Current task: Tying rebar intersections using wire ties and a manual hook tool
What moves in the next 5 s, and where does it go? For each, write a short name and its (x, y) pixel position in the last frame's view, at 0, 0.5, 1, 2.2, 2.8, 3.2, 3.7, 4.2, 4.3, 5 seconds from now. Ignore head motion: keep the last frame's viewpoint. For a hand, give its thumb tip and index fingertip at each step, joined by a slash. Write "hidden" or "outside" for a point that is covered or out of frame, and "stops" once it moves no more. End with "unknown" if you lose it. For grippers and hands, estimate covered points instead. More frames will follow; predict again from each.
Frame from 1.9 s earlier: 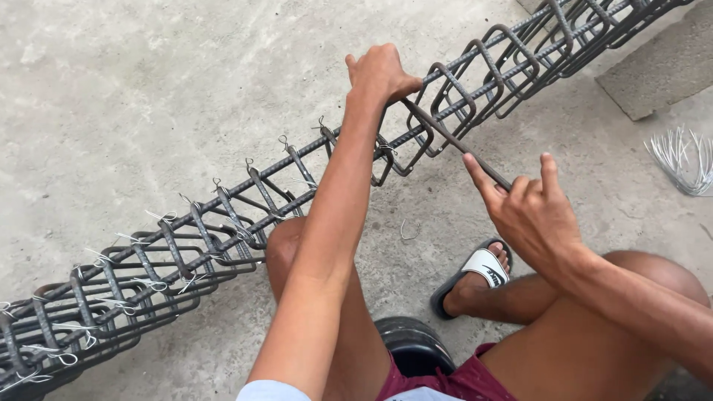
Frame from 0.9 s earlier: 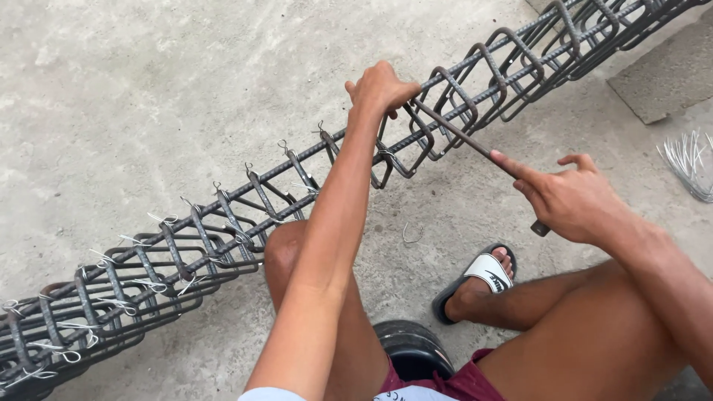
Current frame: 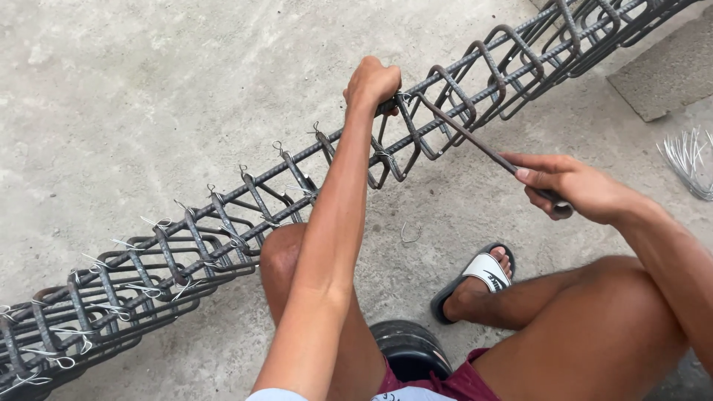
metal rebar tying hook tool: (485, 149) (477, 153) (478, 143) (484, 147) (468, 147) (467, 147) (481, 129) (474, 159) (485, 157) (458, 103)
looped silver wire tie: (405, 96) (403, 104) (403, 100) (406, 104) (398, 103) (400, 102) (391, 106) (383, 114) (387, 110) (396, 97)
left hand: (386, 89)/(393, 90) (387, 86)/(396, 98) (397, 89)/(393, 93) (401, 90)/(396, 92) (405, 85)/(404, 92) (404, 86)/(403, 90) (399, 89)/(397, 97) (392, 97)/(393, 103) (394, 98)/(392, 104) (407, 144)/(367, 110)
right hand: (525, 172)/(504, 158) (519, 180)/(513, 178) (525, 171)/(524, 161) (534, 183)/(518, 159) (536, 214)/(503, 159) (523, 210)/(502, 159) (541, 165)/(518, 138) (532, 202)/(507, 195) (534, 193)/(515, 189) (490, 143)/(480, 122)

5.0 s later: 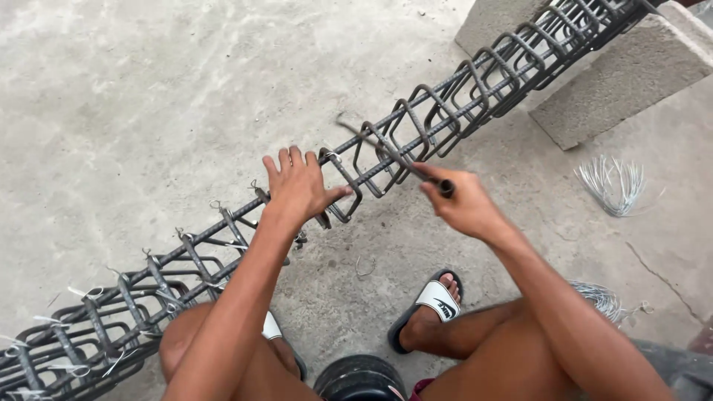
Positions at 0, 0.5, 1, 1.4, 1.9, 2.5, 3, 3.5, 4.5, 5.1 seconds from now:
metal rebar tying hook tool: (392, 154) (354, 155) (342, 162) (342, 150) (334, 160) (332, 157) (335, 159) (338, 149) (353, 153) (336, 147)
left hand: (350, 190)/(309, 158) (356, 207)/(307, 161) (352, 204)/(306, 159) (352, 201)/(309, 155) (354, 196)/(311, 153) (354, 197)/(311, 153) (356, 198)/(311, 154) (355, 196)/(313, 153) (365, 240)/(360, 244) (363, 288)/(366, 277)
right hand: (425, 190)/(413, 170) (389, 183)/(376, 164) (370, 236)/(371, 193) (373, 231)/(377, 203) (371, 234)/(372, 208) (365, 236)/(369, 209) (366, 240)/(370, 211) (376, 230)/(378, 203) (383, 237)/(388, 203) (367, 234)/(382, 192)

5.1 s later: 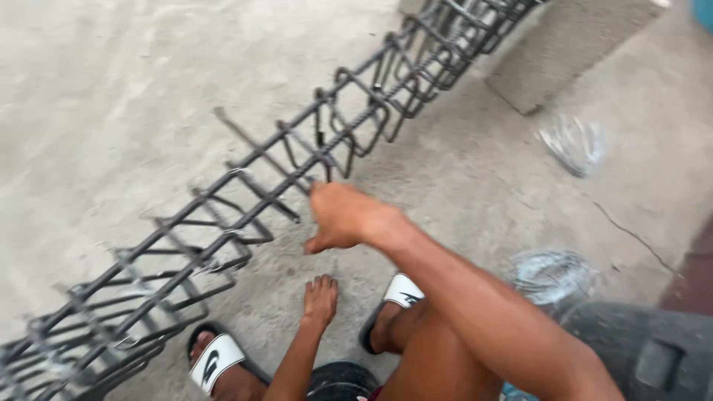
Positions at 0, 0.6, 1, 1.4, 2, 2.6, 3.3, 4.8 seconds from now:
metal rebar tying hook tool: (267, 157) (286, 172) (290, 159) (297, 147) (277, 180) (261, 201) (327, 139) (271, 176)
folded silver wire tie: (338, 268) (325, 271) (316, 273) hidden hidden hidden hidden hidden
left hand: (331, 292)/(334, 280) (330, 284)/(329, 271) (338, 286)/(331, 278) (352, 304)/(341, 298) (279, 303)/(264, 301) (303, 336)/(295, 338) (319, 329)/(306, 328) (315, 326)/(303, 319)
right hand: (310, 249)/(326, 200) (335, 263)/(344, 219) (348, 241)/(351, 208) (334, 238)/(342, 202) (308, 264)/(320, 225) (325, 271)/(326, 232) (357, 214)/(375, 185) (316, 252)/(329, 224)

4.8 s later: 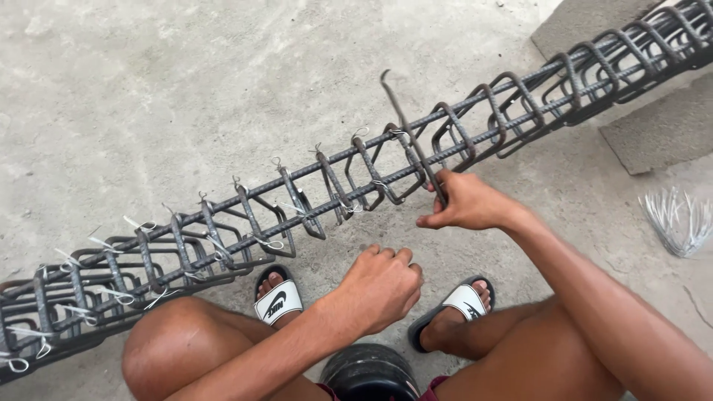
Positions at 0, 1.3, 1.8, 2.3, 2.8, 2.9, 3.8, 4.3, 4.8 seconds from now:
metal rebar tying hook tool: (413, 139) (431, 136) stops
folded silver wire tie: hidden (408, 205) (432, 197) (422, 197) (414, 195) (410, 189) (426, 207) (429, 223) (419, 237)
left hand: (413, 286)/(400, 278) (403, 169)/(417, 188) (412, 179)/(423, 187) (402, 191)/(396, 231) (386, 183)/(408, 219) (369, 174)/(417, 208) (411, 202)/(399, 243) (420, 216)/(394, 251) (422, 223)/(394, 260)
right hand: (422, 223)/(439, 201) (423, 215)/(427, 197) (450, 219)/(434, 226) (449, 207)/(422, 198) (449, 203)/(438, 220) (459, 200)/(452, 215) (450, 200)/(439, 237) (436, 214)/(461, 264) (426, 215)/(430, 261)

